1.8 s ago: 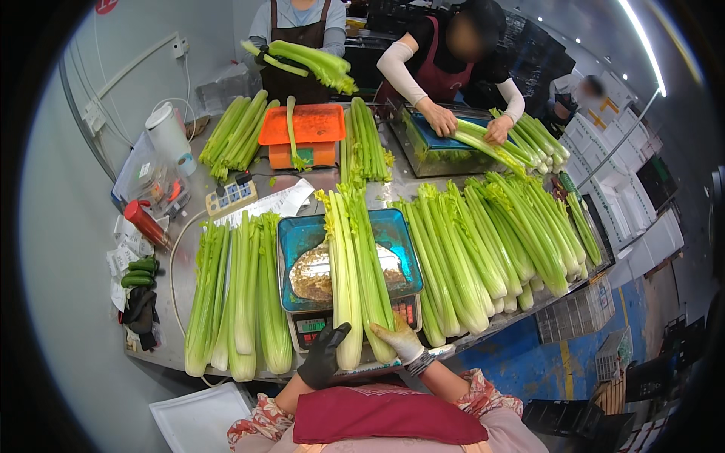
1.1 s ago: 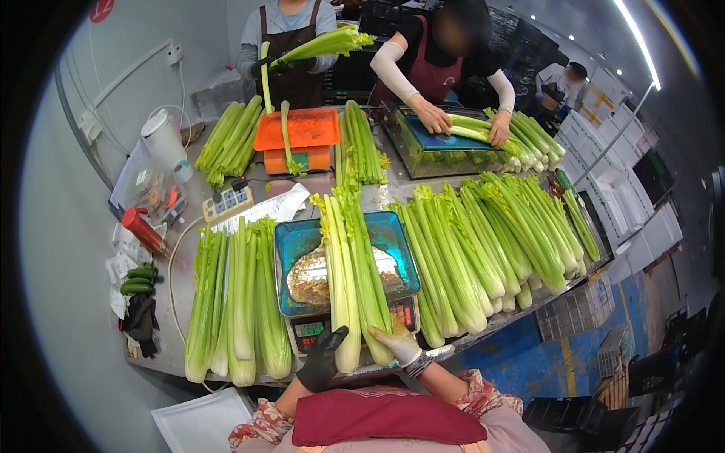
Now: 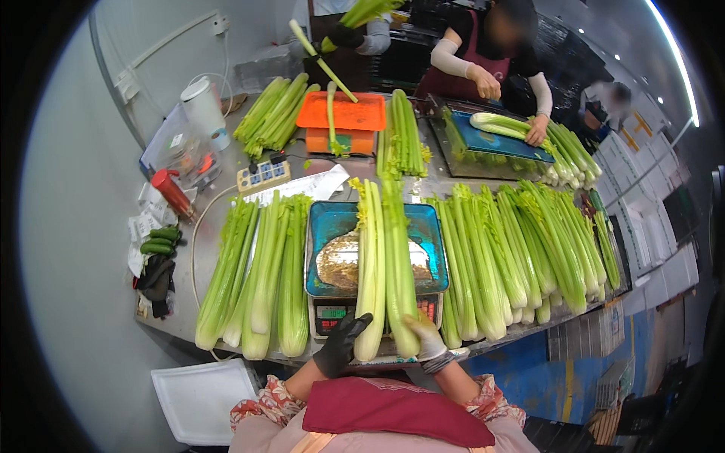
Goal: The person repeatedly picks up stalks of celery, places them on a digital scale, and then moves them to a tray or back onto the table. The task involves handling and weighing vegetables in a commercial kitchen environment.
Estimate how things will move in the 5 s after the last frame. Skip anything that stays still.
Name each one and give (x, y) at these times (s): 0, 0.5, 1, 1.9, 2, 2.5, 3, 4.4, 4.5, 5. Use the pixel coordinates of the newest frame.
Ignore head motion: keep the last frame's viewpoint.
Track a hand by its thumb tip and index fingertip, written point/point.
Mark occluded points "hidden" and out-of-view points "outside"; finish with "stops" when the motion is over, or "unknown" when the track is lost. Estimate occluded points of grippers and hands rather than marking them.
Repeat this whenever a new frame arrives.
pair of celery heads: (384, 272) (374, 276) (368, 278) (414, 252) (428, 251) (455, 252) (534, 285) (568, 197) (575, 189) (579, 170)
left hand: (367, 333)/(368, 317) (375, 317)/(386, 310) (369, 321)/(387, 317) (387, 341)/(376, 287) (395, 343)/(379, 281) (419, 339)/(421, 296) (480, 354)/(472, 301) (522, 269)/(523, 218) (525, 250)/(531, 203) (532, 178)/(554, 148)
right hand: (406, 317)/(401, 310) (383, 337)/(388, 308) (408, 317)/(409, 299) (383, 310)/(379, 289) (394, 308)/(389, 285) (417, 306)/(410, 287) (492, 327)/(478, 309) (544, 246)/(526, 228) (551, 233)/(534, 214) (552, 184)/(542, 174)

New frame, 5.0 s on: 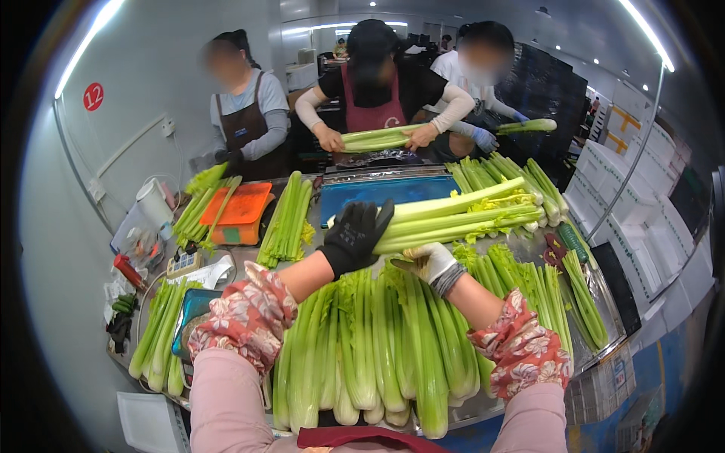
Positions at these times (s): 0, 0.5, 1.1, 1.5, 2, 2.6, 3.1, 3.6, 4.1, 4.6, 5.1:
pair of celery heads: (442, 220) (405, 187) (397, 188) (397, 194) (395, 195) (382, 197) stops
large green celery head: (428, 357) (428, 357) (428, 357) (428, 357) (428, 357) (361, 345) (365, 345) (387, 363) (360, 369) (368, 354) (346, 337)
left hand: (372, 251)/(387, 204) (366, 196)/(378, 174) (368, 211)/(367, 181) (360, 219)/(363, 184) (362, 219)/(364, 194) (329, 251)/(324, 225) (288, 316)/(281, 295) (266, 352)/(264, 331) (290, 378)/(296, 360) (269, 376)/(276, 360) (313, 435)/(308, 398)
right hand: (406, 251)/(398, 239) (516, 299)/(504, 287) (450, 382)/(443, 364) (409, 399)/(407, 377) (403, 408)/(400, 390) (379, 409)/(393, 371) (377, 403)/(394, 360) (400, 382)/(385, 367) (398, 379)/(346, 378) (368, 373)/(379, 351) (337, 388)/(354, 355)

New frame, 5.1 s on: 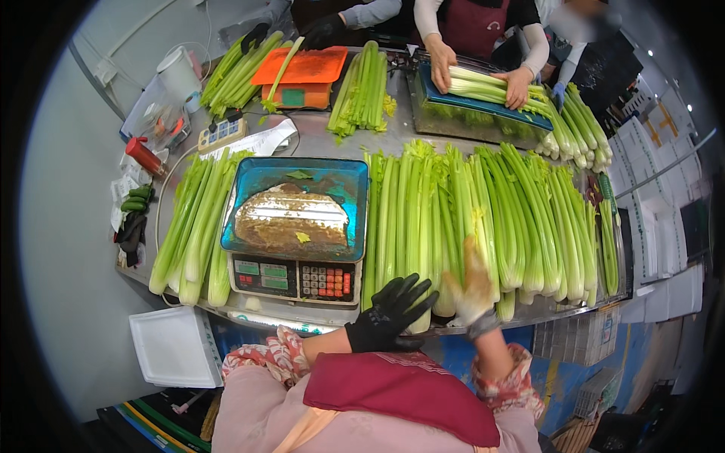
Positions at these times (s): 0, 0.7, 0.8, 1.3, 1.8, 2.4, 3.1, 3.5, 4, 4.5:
large green celery head: (469, 221) (471, 247) (460, 237) (305, 193) (297, 190) (299, 199) stops
thin pale celery stalk: (203, 226) (203, 226) (203, 226) (203, 226) (203, 226) (203, 226) (215, 198) (262, 220) stops
left hand: (420, 333)/(430, 288) (408, 315)/(399, 273) (418, 312)/(408, 263) (318, 252)/(287, 206) (304, 239)/(275, 212) (252, 278)/(245, 267) (219, 250)/(203, 230) (245, 250)/(241, 238) (199, 263)/(190, 241) (170, 253)/(167, 236)
right hand: (447, 277)/(474, 241) (485, 319)/(469, 286) (471, 329)/(457, 291) (368, 343)/(353, 316) (414, 312)/(406, 300) (354, 316)/(344, 304) (280, 316)/(273, 303) (288, 311)/(283, 300) (286, 315)/(281, 305) (285, 318)/(279, 308)

